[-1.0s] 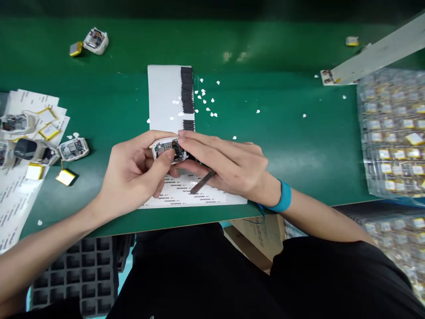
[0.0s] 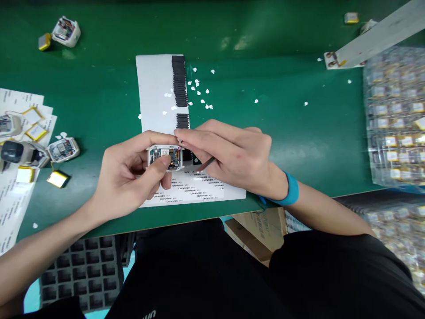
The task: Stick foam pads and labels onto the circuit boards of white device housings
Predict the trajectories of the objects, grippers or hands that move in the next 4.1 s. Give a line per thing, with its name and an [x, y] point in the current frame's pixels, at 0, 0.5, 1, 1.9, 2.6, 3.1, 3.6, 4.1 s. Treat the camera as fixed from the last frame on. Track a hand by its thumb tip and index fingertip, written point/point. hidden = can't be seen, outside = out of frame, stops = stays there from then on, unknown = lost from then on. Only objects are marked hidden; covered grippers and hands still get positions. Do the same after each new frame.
white device housing with circuit board and battery: [165, 158] [164, 157] [165, 165] [199, 203] [191, 189] [186, 180] [183, 167] [181, 165]
metal tweezers: [207, 164] [205, 167] [187, 191] [288, 138] [270, 178] [292, 111] [239, 141] [239, 140]
small white label: hidden hidden hidden hidden hidden [198, 148] [176, 170] [175, 168]
left hand: [174, 156]/[185, 149] [176, 154]/[178, 146] [172, 165]/[166, 158] [193, 204]/[202, 205] [192, 188]/[202, 191] [190, 181]/[197, 173] [190, 184]/[210, 150] [189, 178]/[199, 153]
right hand: [191, 140]/[175, 137] [192, 141]/[178, 139] [186, 167]/[173, 155] unknown

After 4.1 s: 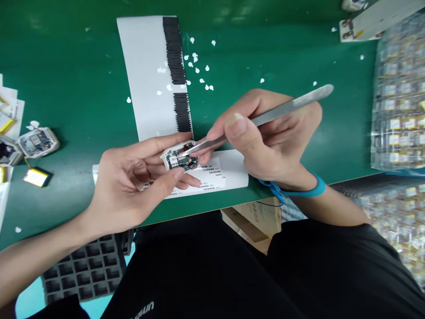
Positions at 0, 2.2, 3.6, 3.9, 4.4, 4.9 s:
white device housing with circuit board and battery: [180, 157] hidden [159, 140] [165, 149] [171, 150] [162, 142]
metal tweezers: [256, 121] [257, 118] [275, 163] [267, 159] [268, 161] [257, 177]
left hand: [190, 171]/[201, 141] [176, 160]/[196, 153] [164, 145]/[142, 156] [168, 153]/[150, 161] [172, 153]/[164, 157] [171, 143]/[159, 147]
right hand: [217, 125]/[208, 142] [235, 123]/[245, 147] [205, 164]/[193, 170] [199, 167]/[189, 173] [198, 169]/[188, 175] [193, 175]/[183, 176]

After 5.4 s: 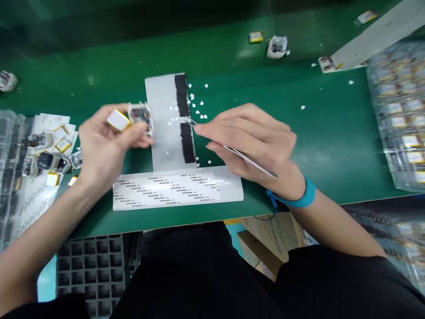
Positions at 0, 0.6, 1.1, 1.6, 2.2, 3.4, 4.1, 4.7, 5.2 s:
white device housing with circuit board and battery: [140, 120] [80, 64] stops
white device housing with circuit board and battery: [278, 47] [277, 44] [252, 21] hidden [140, 160] [153, 160] [154, 160] [155, 171] [161, 170]
metal tweezers: [232, 151] [295, 17] [272, 29] [184, 137] [188, 148] [199, 146] [194, 143] [191, 160] [201, 164]
left hand: [149, 117]/[133, 107] [148, 131]/[151, 121] [146, 143]/[150, 125] [153, 150]/[163, 161] [163, 154]/[173, 149] [171, 160]/[176, 156] [175, 159]/[168, 159] [169, 172]/[165, 172] [172, 175]/[164, 173]
right hand: [205, 147]/[193, 136] [252, 52]/[267, 40] [235, 56]/[244, 40] [159, 170]/[155, 142] [165, 170]/[166, 148] [184, 150]/[172, 146] [187, 152]/[179, 152] [183, 164]/[174, 163] [167, 180]/[176, 173]

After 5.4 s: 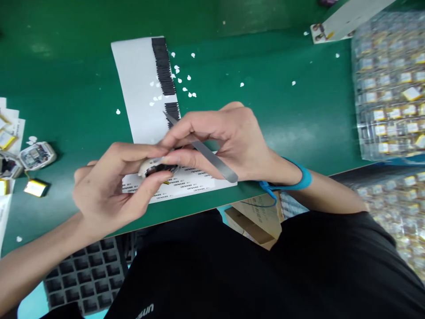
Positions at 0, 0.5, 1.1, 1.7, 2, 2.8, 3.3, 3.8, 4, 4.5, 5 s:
white device housing with circuit board and battery: [158, 167] hidden hidden hidden hidden hidden [157, 153] [159, 155] [160, 155] [159, 155] [154, 143]
metal tweezers: [201, 147] [246, 157] [248, 152] [281, 114] [250, 152] [321, 110] [214, 101] [222, 98] [224, 97] [215, 101] [308, 104]
small white label: hidden hidden hidden hidden hidden [225, 148] [144, 160] [150, 158] [149, 158] [149, 158] hidden
left hand: [167, 169]/[164, 156] [191, 188]/[188, 186] [193, 185]/[186, 188] [187, 185]/[183, 185] [186, 182]/[184, 182] [186, 182]/[184, 182] [168, 169]/[173, 135] [171, 168]/[176, 136] [172, 170]/[175, 138] [174, 169]/[175, 138] [155, 148]/[165, 124]
right hand: [164, 158]/[165, 156] [231, 159]/[233, 175] [236, 149]/[232, 161] [259, 106]/[244, 124] [236, 150]/[232, 164] [289, 101]/[274, 117] [187, 107]/[182, 128] [193, 106]/[184, 129] [192, 106]/[185, 128] [192, 107]/[186, 125] [219, 132]/[207, 137]

